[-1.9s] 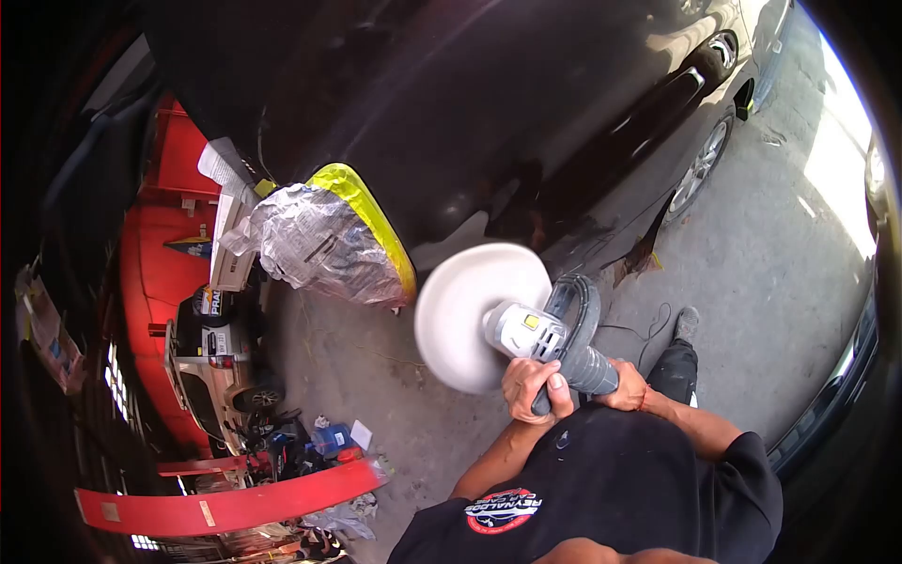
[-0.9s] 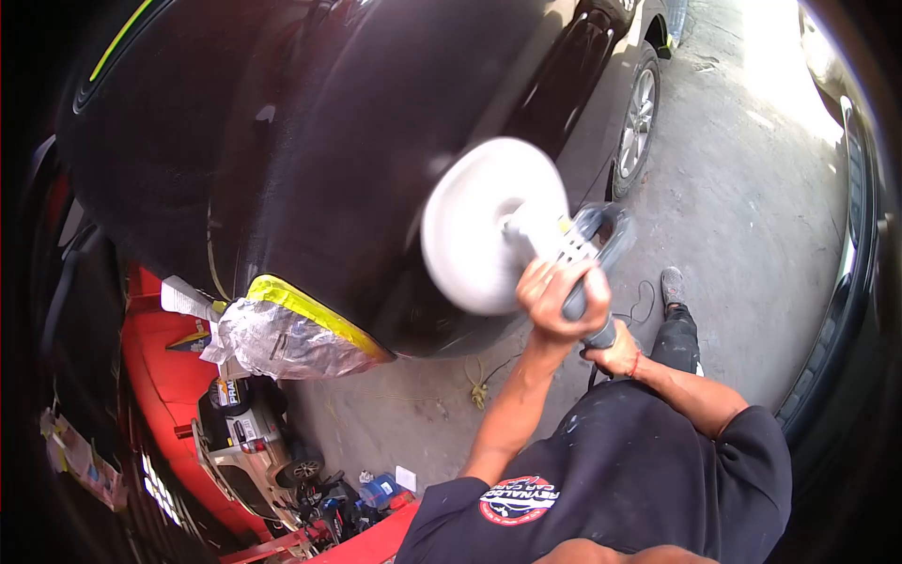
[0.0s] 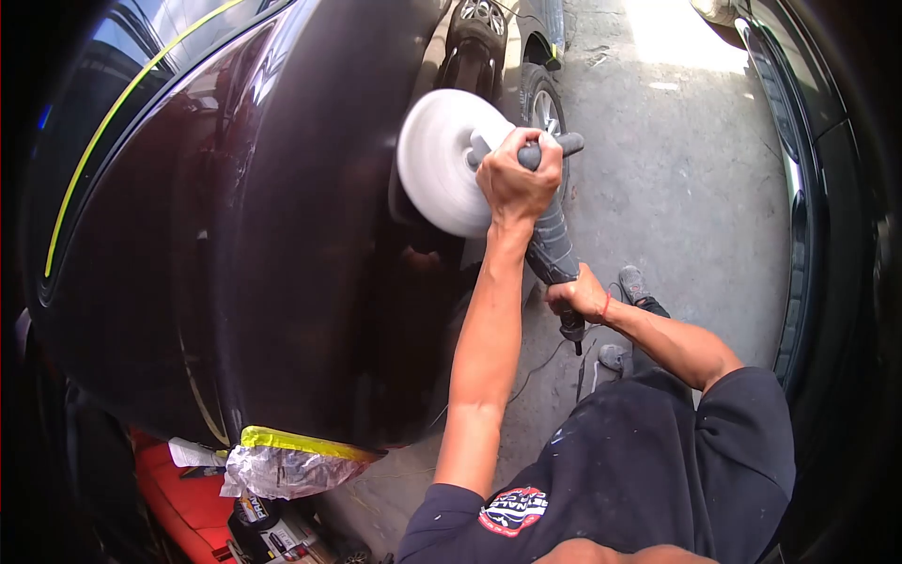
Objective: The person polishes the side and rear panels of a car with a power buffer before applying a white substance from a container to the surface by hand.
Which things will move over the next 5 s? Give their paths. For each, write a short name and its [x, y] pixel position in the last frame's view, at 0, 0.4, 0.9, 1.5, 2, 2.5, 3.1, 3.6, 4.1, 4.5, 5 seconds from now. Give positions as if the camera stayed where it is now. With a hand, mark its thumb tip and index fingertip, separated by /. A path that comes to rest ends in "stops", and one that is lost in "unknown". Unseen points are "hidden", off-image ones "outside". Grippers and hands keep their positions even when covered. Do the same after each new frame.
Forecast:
grey power buffer with white pad: [500, 176] [484, 300] [486, 334] [515, 72] [517, 138] [518, 307] [558, 160] [531, 321] [531, 305] [537, 211] [491, 396]
left hand: [542, 141]/[538, 139] [518, 313]/[515, 307] [515, 351]/[508, 340] [548, 37]/[546, 31] [553, 102]/[549, 95] [551, 300]/[543, 293] [592, 170]/[587, 159] [572, 350]/[563, 350] [571, 335]/[564, 335] [585, 214]/[576, 217] [524, 438]/[518, 433]
right hand: [546, 299]/[552, 297] [555, 384]/[554, 370] [578, 381]/[566, 360] [592, 173]/[584, 165] [593, 241]/[582, 228] [605, 344]/[585, 330] [603, 219]/[598, 212] [568, 304]/[558, 292] [580, 312]/[565, 294] [565, 256]/[562, 247] [544, 356]/[526, 337]

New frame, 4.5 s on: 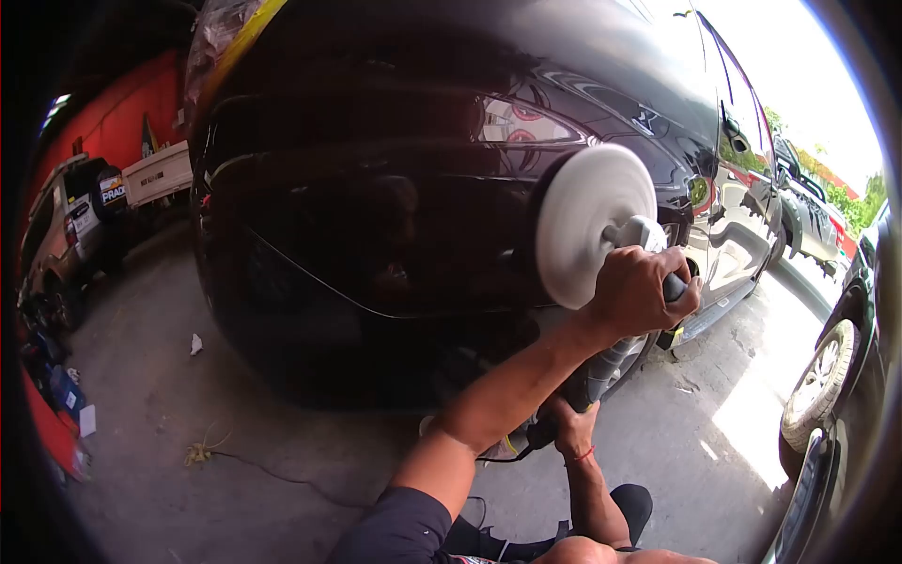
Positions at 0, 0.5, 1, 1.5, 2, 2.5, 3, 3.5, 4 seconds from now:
grey power buffer with white pad: [623, 268] [302, 272] [518, 275] [655, 287] [419, 391] [594, 337] [565, 303] [705, 288] [700, 296]
left hand: [686, 286]/[673, 283] [208, 320]/[220, 321] [552, 284]/[523, 295] [706, 290]/[699, 290] [439, 452]/[424, 452] [636, 363]/[637, 359] [615, 329]/[592, 324] [738, 265]/[733, 261] [722, 270]/[722, 259]
right hand: [550, 398]/[555, 388] [390, 420]/[410, 375] [492, 437]/[500, 395] [596, 391]/[593, 385] [471, 472]/[471, 441] [511, 440]/[515, 427] [551, 430]/[554, 397] [659, 363]/[645, 363] [655, 374]/[649, 365]

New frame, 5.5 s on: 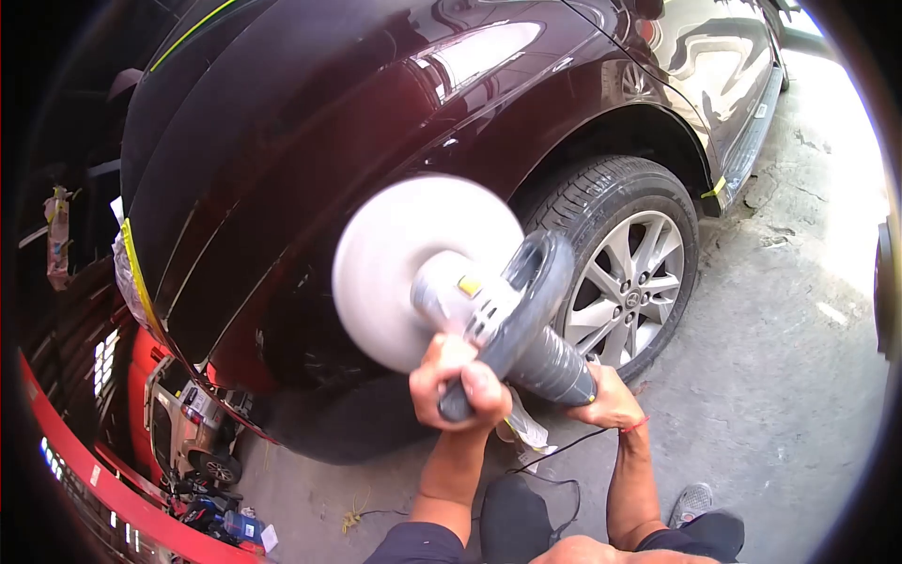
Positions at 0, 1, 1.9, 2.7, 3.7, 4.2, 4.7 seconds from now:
grey power buffer with white pad: [486, 310] [530, 247] [455, 246] [229, 433] [298, 378] [231, 441] [366, 413]
left hand: [470, 370]/[454, 354] [512, 269]/[496, 260] [419, 209]/[406, 199] [202, 477]/[200, 467] [269, 403]/[257, 402] [203, 481]/[198, 471] [322, 469]/[307, 465]
right hand: [565, 409]/[562, 380] [559, 395]/[564, 367] [507, 403]/[540, 354] [318, 495]/[319, 437] [364, 472]/[388, 448] [321, 497]/[310, 444] [432, 499]/[447, 480]

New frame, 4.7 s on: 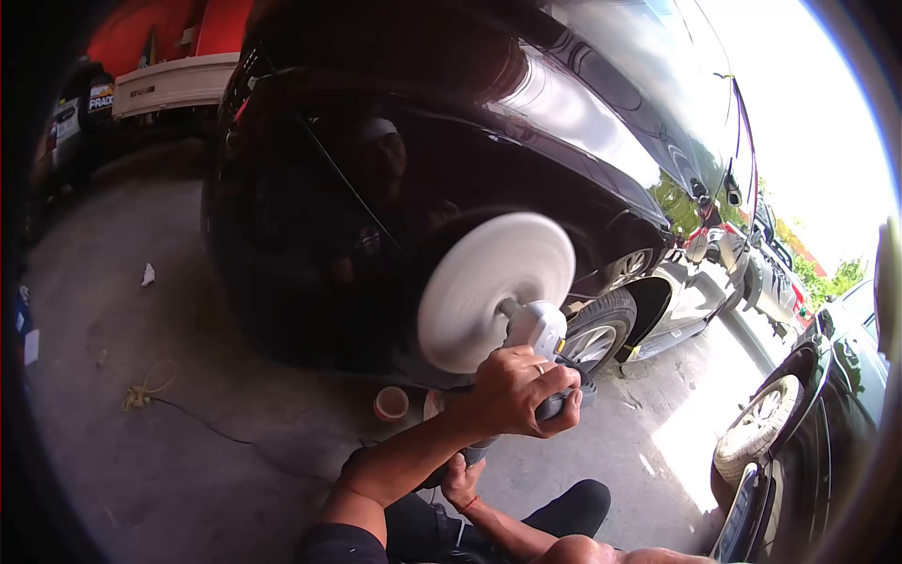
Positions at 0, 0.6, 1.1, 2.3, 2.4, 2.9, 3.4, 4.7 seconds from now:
grey power buffer with white pad: [524, 345] [469, 304] [658, 284] [641, 289] [660, 294] [554, 279] [571, 283] [382, 337]
left hand: [569, 392]/[568, 384] [522, 362]/[500, 338] [713, 293]/[706, 287] [682, 296]/[678, 288] [697, 301]/[696, 295] [589, 308]/[574, 277] [606, 289]/[581, 245] [368, 412]/[352, 383]
right hand: [450, 455]/[452, 438] [466, 434]/[494, 373] [598, 370]/[575, 365] [558, 386]/[568, 359] [577, 378]/[581, 360] [507, 411]/[532, 359] [535, 425]/[548, 366] [416, 444]/[434, 378]

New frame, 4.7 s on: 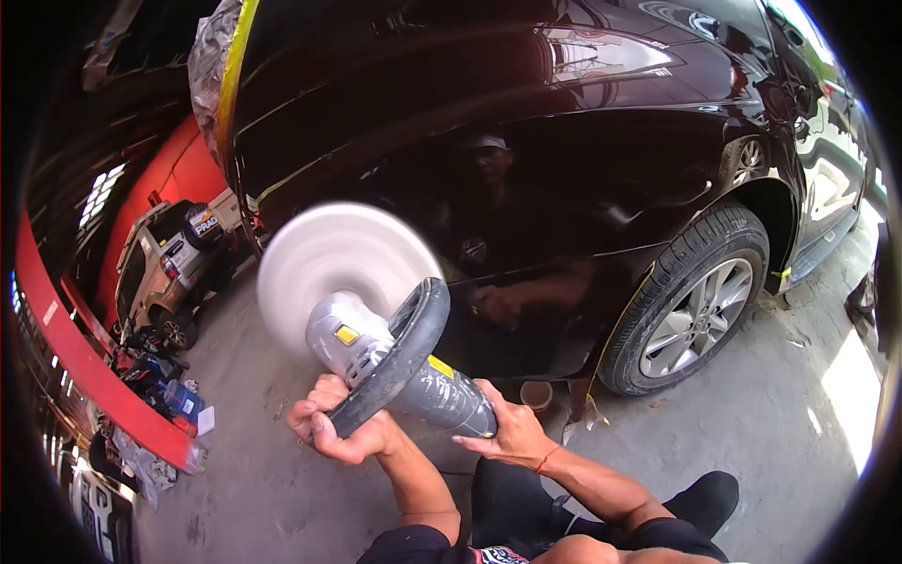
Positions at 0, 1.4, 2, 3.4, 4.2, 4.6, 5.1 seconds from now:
grey power buffer with white pad: [378, 360] [228, 311] [233, 229] [373, 175] [315, 206] [231, 250] [397, 194]
left hand: [320, 417]/[317, 399] [156, 327]/[158, 317] [138, 178]/[146, 170] [213, 124]/[223, 110] [206, 188]/[213, 177] [142, 247]/[149, 233] [279, 136]/[271, 131]
right hand: [461, 444]/[481, 380] [333, 408]/[352, 312] [353, 399]/[393, 272] [486, 384]/[528, 261] [435, 387]/[478, 282] [359, 391]/[385, 286] [494, 418]/[547, 311]

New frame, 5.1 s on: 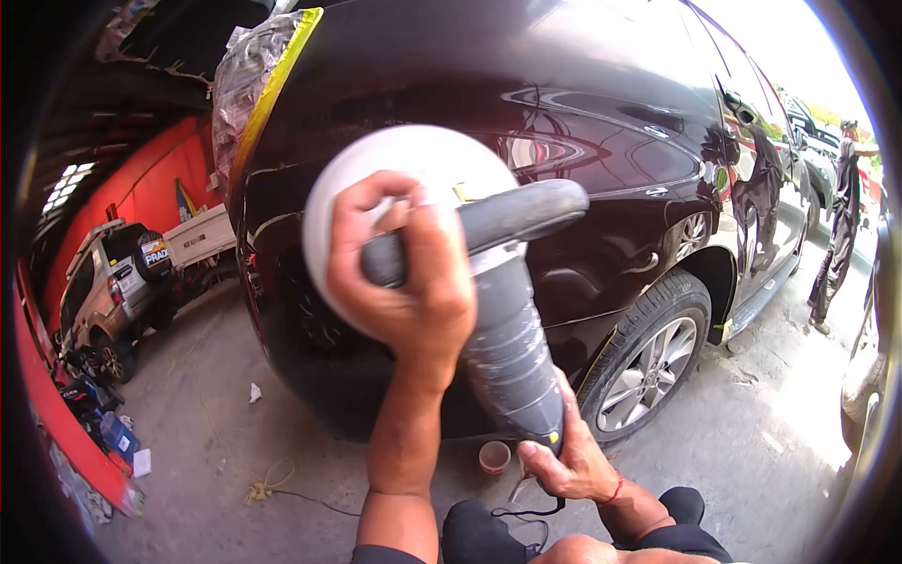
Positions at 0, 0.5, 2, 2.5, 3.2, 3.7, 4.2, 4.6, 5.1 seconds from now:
grey power buffer with white pad: [476, 261] [596, 246] [325, 279] [281, 233] [614, 209] [413, 232] [656, 211] [743, 225] [734, 248]
left hand: [424, 191]/[413, 184] [634, 165]/[623, 158] [230, 244]/[230, 242] [177, 163]/[189, 159] [637, 100]/[630, 100] [269, 141]/[269, 139] [612, 95]/[592, 92] [743, 148]/[736, 146] [749, 202]/[745, 199]
right hand: [519, 450]/[555, 361] [606, 402]/[620, 366] [466, 428]/[490, 329] [398, 388]/[434, 287] [618, 351]/[627, 320] [511, 390]/[514, 293] [678, 342]/[659, 282] [739, 316]/[729, 279] [711, 344]/[715, 310]

